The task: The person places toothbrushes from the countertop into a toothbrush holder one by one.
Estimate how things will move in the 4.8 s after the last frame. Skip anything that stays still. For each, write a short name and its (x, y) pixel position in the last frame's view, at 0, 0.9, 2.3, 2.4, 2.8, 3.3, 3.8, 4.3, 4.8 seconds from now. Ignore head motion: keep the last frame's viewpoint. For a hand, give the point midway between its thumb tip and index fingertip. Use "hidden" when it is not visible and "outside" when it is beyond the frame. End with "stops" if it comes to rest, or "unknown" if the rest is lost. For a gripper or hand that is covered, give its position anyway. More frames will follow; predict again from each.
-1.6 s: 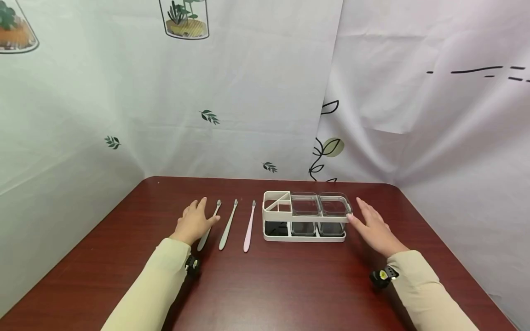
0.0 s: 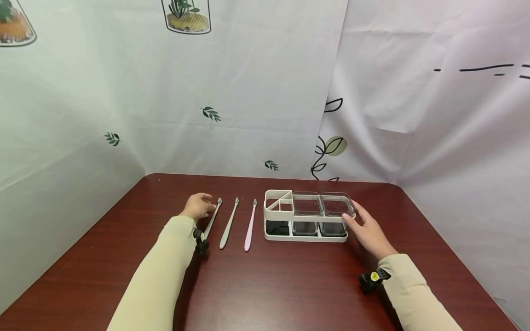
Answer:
gray toothbrush: (210, 223) (210, 223) (212, 222) (212, 222) (211, 221) (210, 214) (217, 204) (219, 195) (227, 185)
left hand: (208, 204) (210, 208) (211, 210) (211, 210) (210, 210) (207, 200) (213, 187) (216, 176) (220, 163)

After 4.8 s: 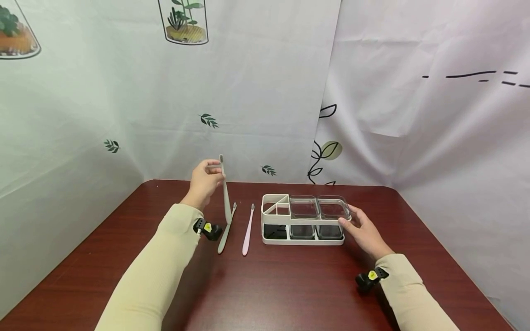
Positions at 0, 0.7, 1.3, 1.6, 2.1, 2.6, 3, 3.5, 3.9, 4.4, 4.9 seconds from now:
gray toothbrush: (225, 189) (242, 180) (256, 172) (266, 175) (276, 181) (281, 190) (282, 196) (283, 200) (285, 204) stops
left hand: (218, 168) (228, 159) (242, 154) (253, 158) (267, 165) (275, 174) (276, 180) (279, 187) (282, 190) stops

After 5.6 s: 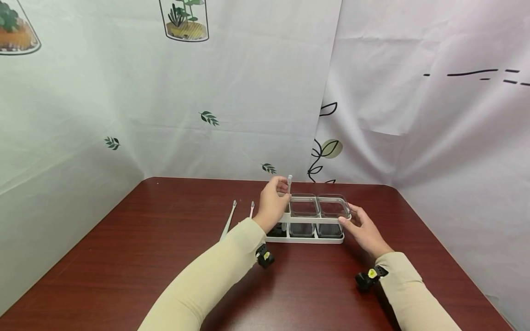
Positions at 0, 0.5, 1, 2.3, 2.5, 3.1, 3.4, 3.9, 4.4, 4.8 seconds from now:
left hand: (286, 189) (277, 182) (261, 176) (232, 183) (231, 185) (228, 191) (226, 196) (228, 203) (228, 206) (228, 208)

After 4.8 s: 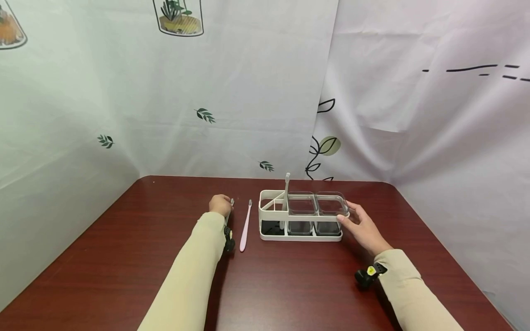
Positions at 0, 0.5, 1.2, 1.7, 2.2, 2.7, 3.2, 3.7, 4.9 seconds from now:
pale green toothbrush: (227, 222) (228, 221) (229, 221) (227, 218) (230, 211) (234, 202) (236, 196) (238, 189) (254, 177)
left hand: (225, 207) (225, 206) (226, 206) (227, 204) (230, 196) (233, 184) (231, 175) (231, 168) (247, 159)

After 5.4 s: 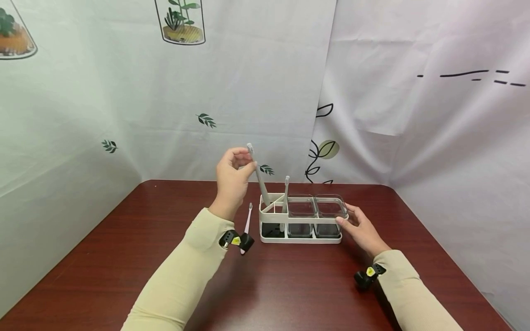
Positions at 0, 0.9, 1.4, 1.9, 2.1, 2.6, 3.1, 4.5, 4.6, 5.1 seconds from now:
pale green toothbrush: (258, 175) (276, 185) (278, 193) (278, 200) stops
left hand: (249, 158) (269, 167) (274, 177) (274, 184) (274, 186) (273, 189) (272, 190) (251, 184) (248, 185) (239, 190)

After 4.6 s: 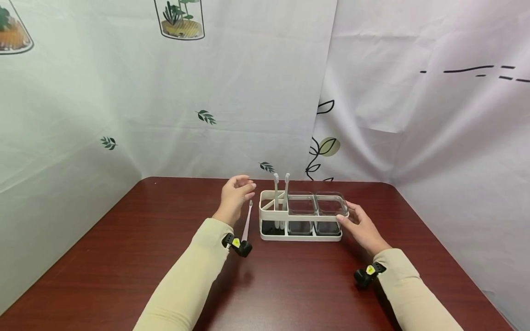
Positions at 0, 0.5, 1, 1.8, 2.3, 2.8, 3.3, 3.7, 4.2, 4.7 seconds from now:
pink toothbrush: (247, 225) (247, 225) (247, 225) (247, 225) (247, 225) (247, 224) (248, 224) (246, 224) (243, 218) (245, 213)
left hand: (248, 182) (239, 188) (239, 194) (243, 205) (244, 210) (245, 212) (245, 212) (245, 213) (242, 205) (243, 198)

